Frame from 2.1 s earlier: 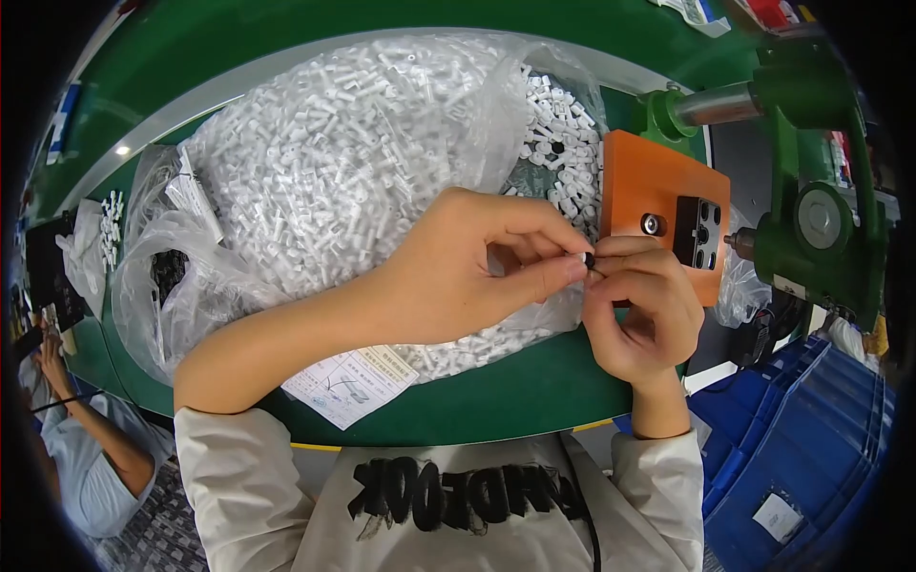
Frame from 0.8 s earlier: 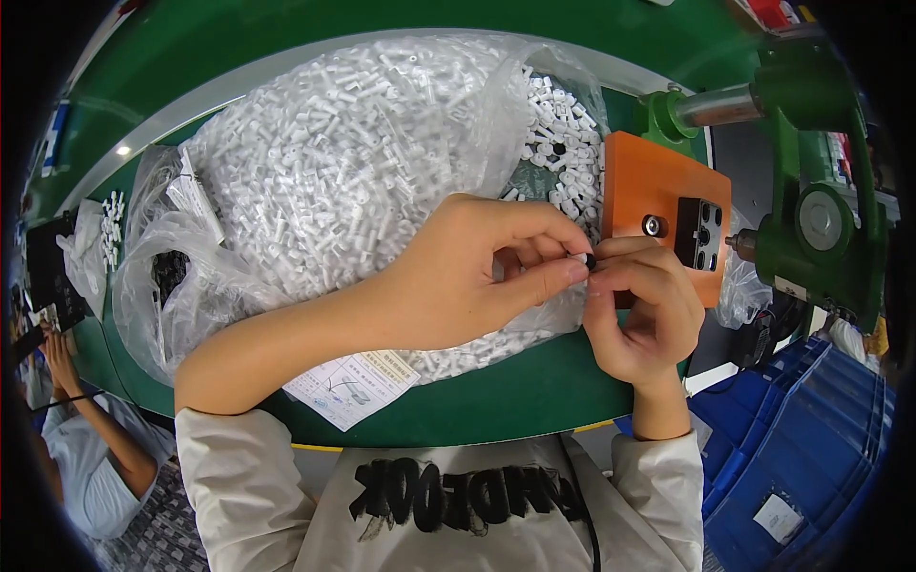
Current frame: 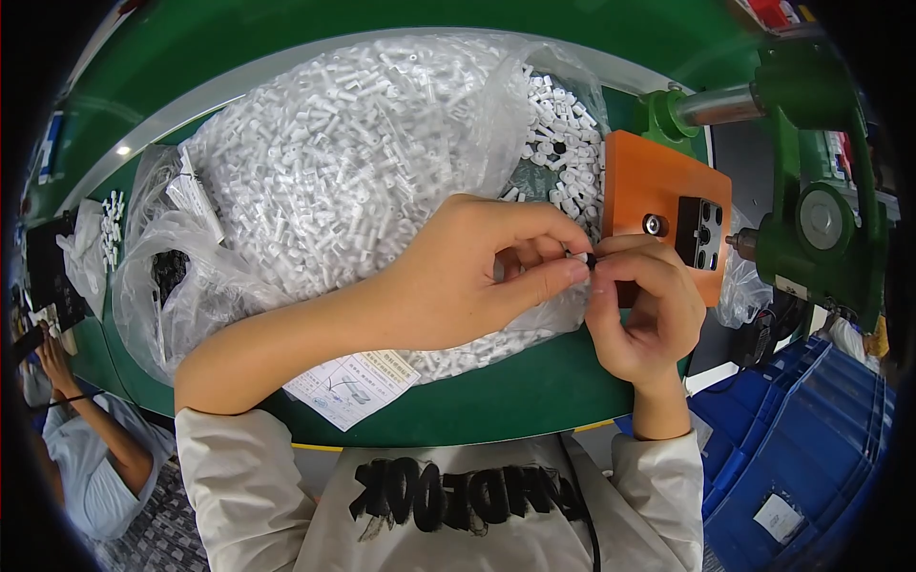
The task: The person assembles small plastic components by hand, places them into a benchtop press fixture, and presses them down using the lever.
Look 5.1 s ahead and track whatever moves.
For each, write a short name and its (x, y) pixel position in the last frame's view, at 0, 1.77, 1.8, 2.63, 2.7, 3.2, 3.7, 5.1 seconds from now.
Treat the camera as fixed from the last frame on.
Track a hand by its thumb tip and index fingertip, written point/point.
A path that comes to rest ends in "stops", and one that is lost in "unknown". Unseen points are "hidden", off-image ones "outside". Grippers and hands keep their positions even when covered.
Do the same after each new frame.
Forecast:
right hand: (594, 276)/(601, 262) (595, 272)/(599, 264) (595, 272)/(599, 264) (592, 277)/(598, 270) (592, 278)/(599, 271) (591, 282)/(599, 276) stops

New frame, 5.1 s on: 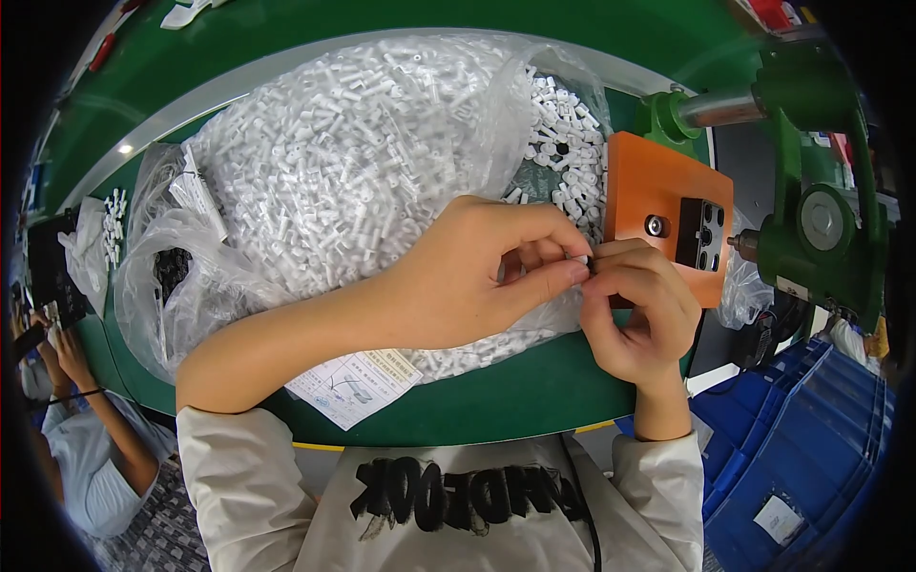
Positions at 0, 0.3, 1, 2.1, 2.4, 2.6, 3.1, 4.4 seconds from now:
small white plastic part with black tip: (585, 262) (585, 263) (586, 259) (589, 262) (588, 264) (585, 264) (582, 259) (680, 172)
left hand: (564, 276)/(576, 259) (562, 276)/(576, 259) (563, 273)/(578, 256) (563, 273)/(590, 247) (559, 269)/(589, 248) (554, 266)/(581, 251) (552, 261)/(579, 244) (648, 171)/(653, 151)
right hand: (586, 284)/(596, 278) (585, 285)/(594, 280) (586, 283)/(596, 278) (581, 275)/(608, 255) (582, 275)/(606, 257) (584, 270)/(598, 255) (576, 273)/(591, 258) (556, 312)/(580, 317)

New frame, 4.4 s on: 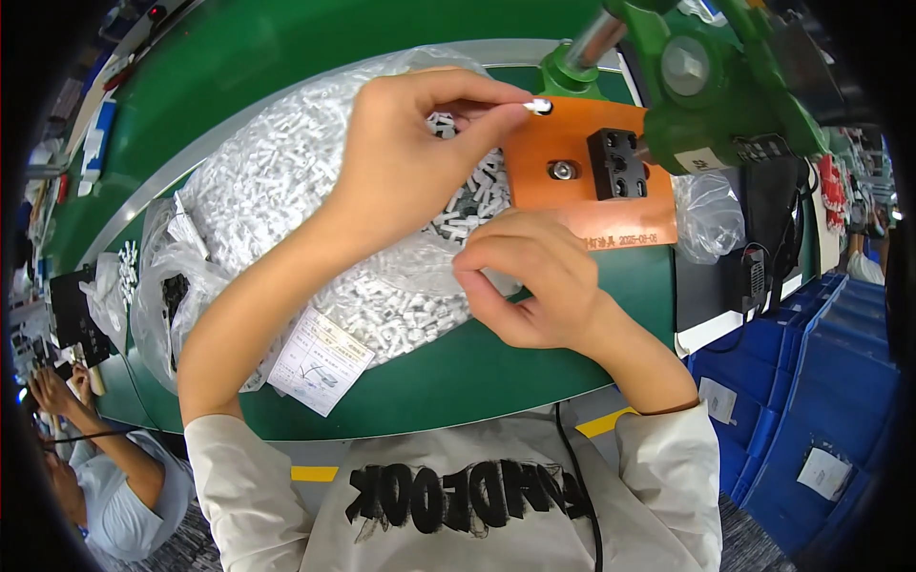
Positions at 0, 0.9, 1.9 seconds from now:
small white plastic part with black tip: (540, 106) (618, 164) (604, 163)
left hand: (515, 118)/(518, 100) (589, 178)/(596, 160) (508, 227)/(471, 236)
right hand: (465, 268)/(470, 260) (461, 301)/(458, 297) unknown

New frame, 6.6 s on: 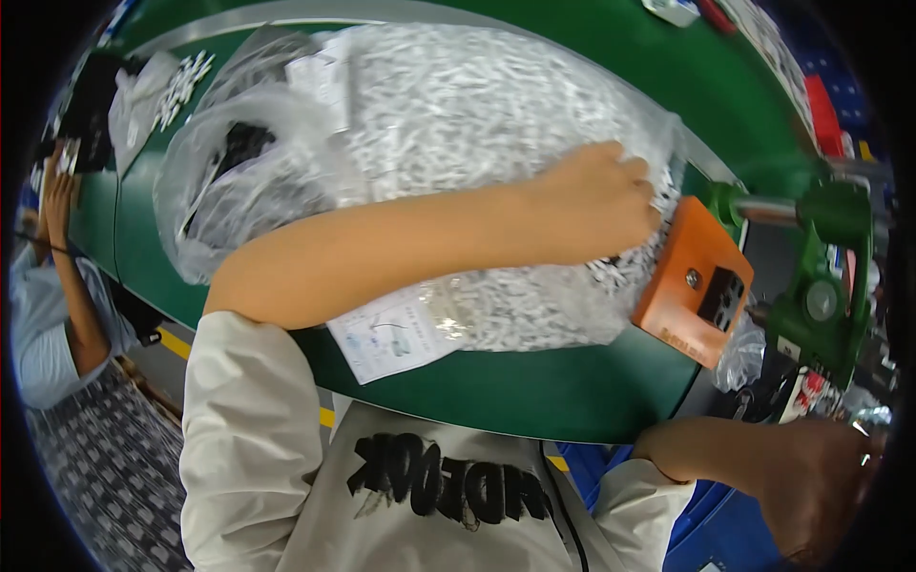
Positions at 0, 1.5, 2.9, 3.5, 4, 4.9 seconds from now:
left hand: (609, 223)/(617, 216) (647, 247)/(649, 240) (634, 280)/(675, 255) (639, 264)/(649, 251) (636, 265)/(649, 250) (640, 267)/(664, 255)

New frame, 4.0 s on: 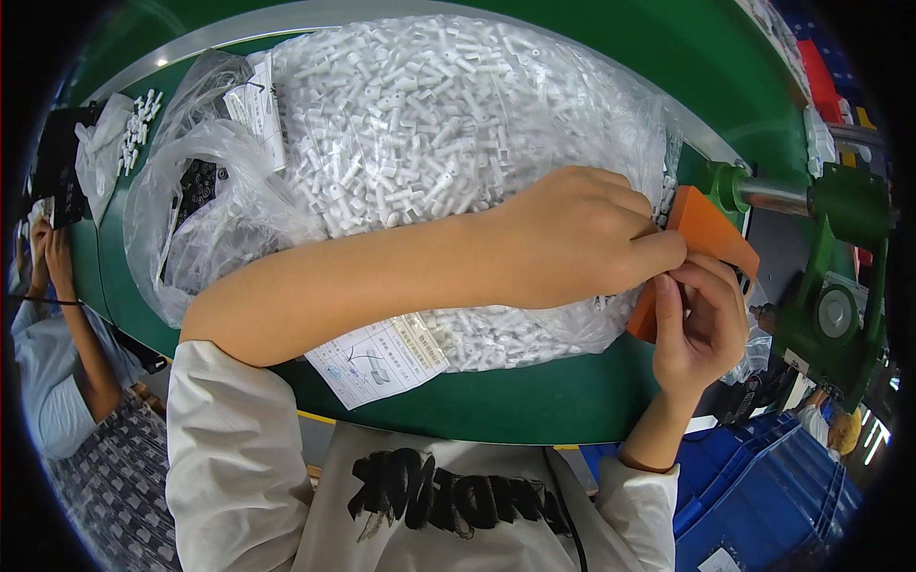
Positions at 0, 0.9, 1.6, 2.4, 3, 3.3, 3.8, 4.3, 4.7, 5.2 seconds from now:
left hand: (631, 269)/(645, 253) (635, 270)/(662, 257) (648, 266)/(664, 253) (648, 265)/(663, 247) (650, 266)/(662, 250) (649, 265)/(659, 249) (650, 265)/(662, 246) stops

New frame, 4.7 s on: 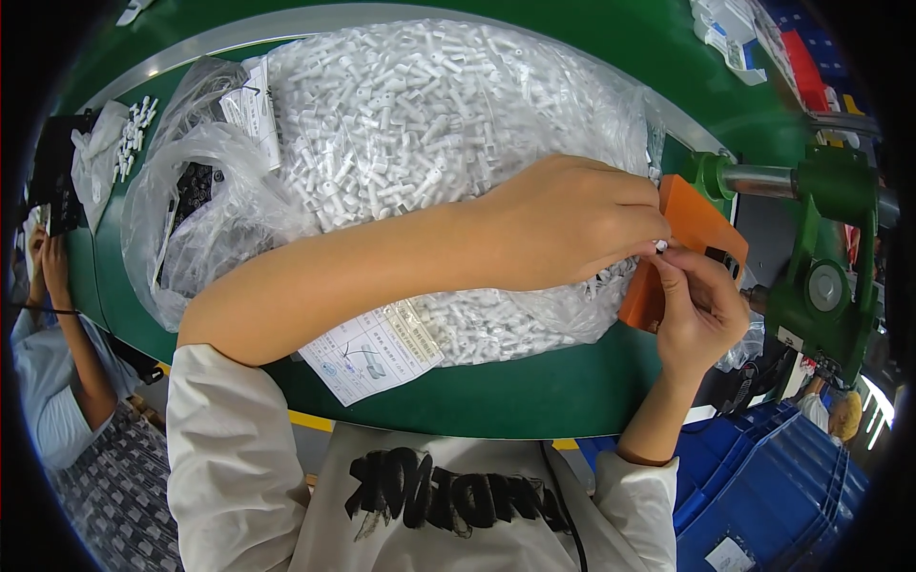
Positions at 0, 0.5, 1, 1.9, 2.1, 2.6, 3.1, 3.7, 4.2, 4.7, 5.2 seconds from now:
right hand: (661, 258)/(667, 252) (662, 260)/(666, 249) (662, 257)/(665, 250) (660, 258)/(665, 250) (663, 257)/(665, 250) (661, 257)/(668, 252) (657, 260)/(667, 257) (744, 365)/(746, 374) (728, 354)/(733, 343) (726, 326)/(730, 306) (727, 323)/(733, 302)

